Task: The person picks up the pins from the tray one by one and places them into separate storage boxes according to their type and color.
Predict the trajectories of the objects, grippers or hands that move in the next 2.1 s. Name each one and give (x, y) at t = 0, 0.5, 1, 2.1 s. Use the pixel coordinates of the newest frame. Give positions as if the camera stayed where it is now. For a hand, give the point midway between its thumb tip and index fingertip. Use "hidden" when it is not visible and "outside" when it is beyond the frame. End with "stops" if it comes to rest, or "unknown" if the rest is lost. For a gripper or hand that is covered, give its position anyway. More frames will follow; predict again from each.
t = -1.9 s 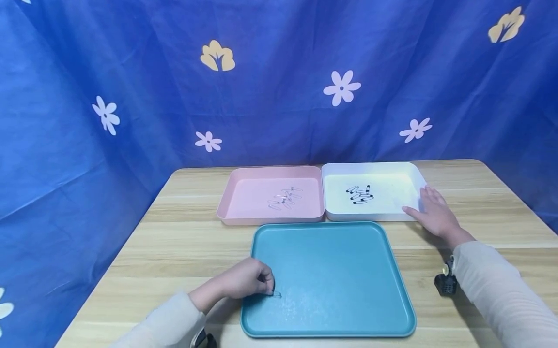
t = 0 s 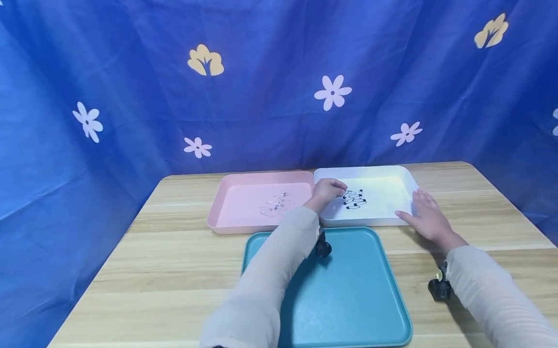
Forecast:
left hand: (331, 191) (334, 189) (331, 187) (304, 196)

